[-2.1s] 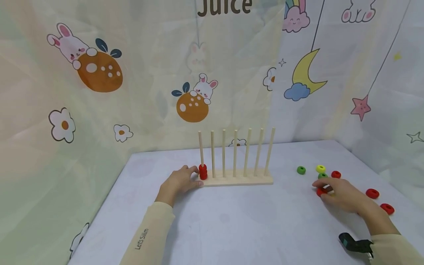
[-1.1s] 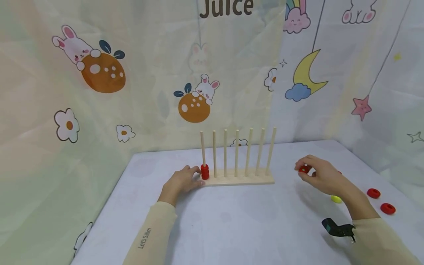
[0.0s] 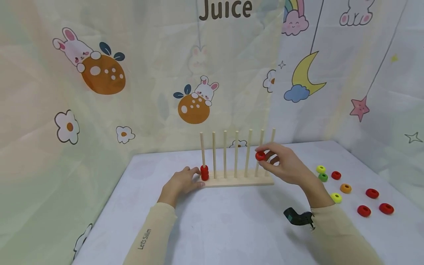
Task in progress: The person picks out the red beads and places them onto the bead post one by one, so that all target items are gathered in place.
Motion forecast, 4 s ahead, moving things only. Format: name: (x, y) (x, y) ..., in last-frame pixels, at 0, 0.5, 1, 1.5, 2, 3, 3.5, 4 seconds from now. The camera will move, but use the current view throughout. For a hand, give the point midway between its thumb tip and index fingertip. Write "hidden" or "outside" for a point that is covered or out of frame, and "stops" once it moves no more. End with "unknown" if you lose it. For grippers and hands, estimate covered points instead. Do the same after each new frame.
red bead: (261, 156) (242, 148) (222, 144) (211, 137) (204, 131) (204, 164) stops
right hand: (260, 159) (241, 151) (222, 146) (211, 138) (201, 133) (201, 148) (213, 159) (225, 170)

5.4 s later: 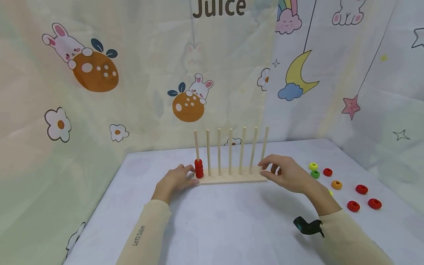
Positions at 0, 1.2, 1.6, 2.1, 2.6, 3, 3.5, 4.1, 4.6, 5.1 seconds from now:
red bead: (353, 206) (353, 206) (353, 206) (353, 206) (351, 207) (347, 200) (333, 192) (314, 178) (299, 171) (283, 167)
right hand: (262, 172) (318, 187) (332, 195) (341, 198) (347, 208) (344, 201) (332, 197) (315, 182) (299, 174) (284, 170)

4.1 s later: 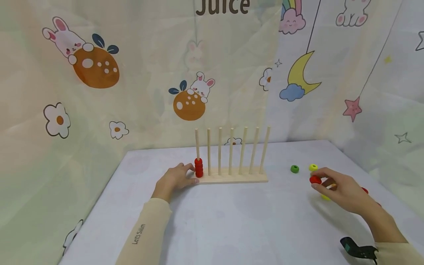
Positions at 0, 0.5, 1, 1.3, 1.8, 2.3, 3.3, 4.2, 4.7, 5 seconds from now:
red bead: (315, 180) (301, 172) (285, 167) (277, 164) (265, 154) (249, 151) (225, 146) (205, 133) (198, 128) (197, 129)
right hand: (316, 183) (299, 175) (285, 170) (278, 167) (264, 157) (249, 155) (225, 148) (206, 135) (198, 129) (196, 131)

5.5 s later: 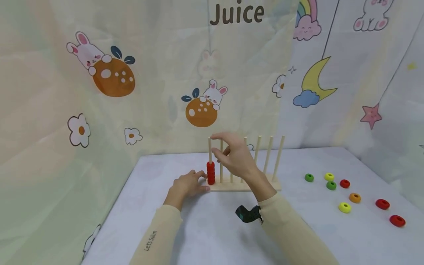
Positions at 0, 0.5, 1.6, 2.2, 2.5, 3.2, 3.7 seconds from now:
right hand: (213, 145) (225, 169) (260, 179) (285, 181) (295, 182) (329, 184) (346, 190)

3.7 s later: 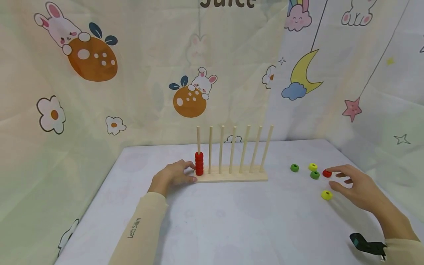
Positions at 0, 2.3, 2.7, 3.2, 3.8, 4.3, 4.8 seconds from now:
red bead: hidden hidden (347, 183) (328, 167) (307, 155) (285, 148) (271, 146)

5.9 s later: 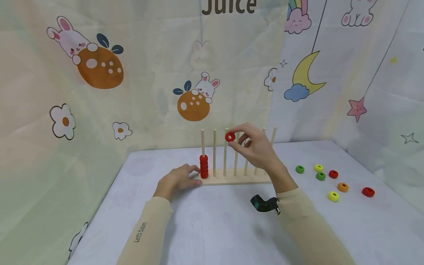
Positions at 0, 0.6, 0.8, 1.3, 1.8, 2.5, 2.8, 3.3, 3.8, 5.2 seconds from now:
red bead: (230, 137) (214, 129) (209, 127) (202, 131) (204, 154) stops
right hand: (231, 138) (215, 131) (210, 130) (204, 130) (208, 141) (225, 158) (236, 157) (259, 163) (283, 165) (342, 178)

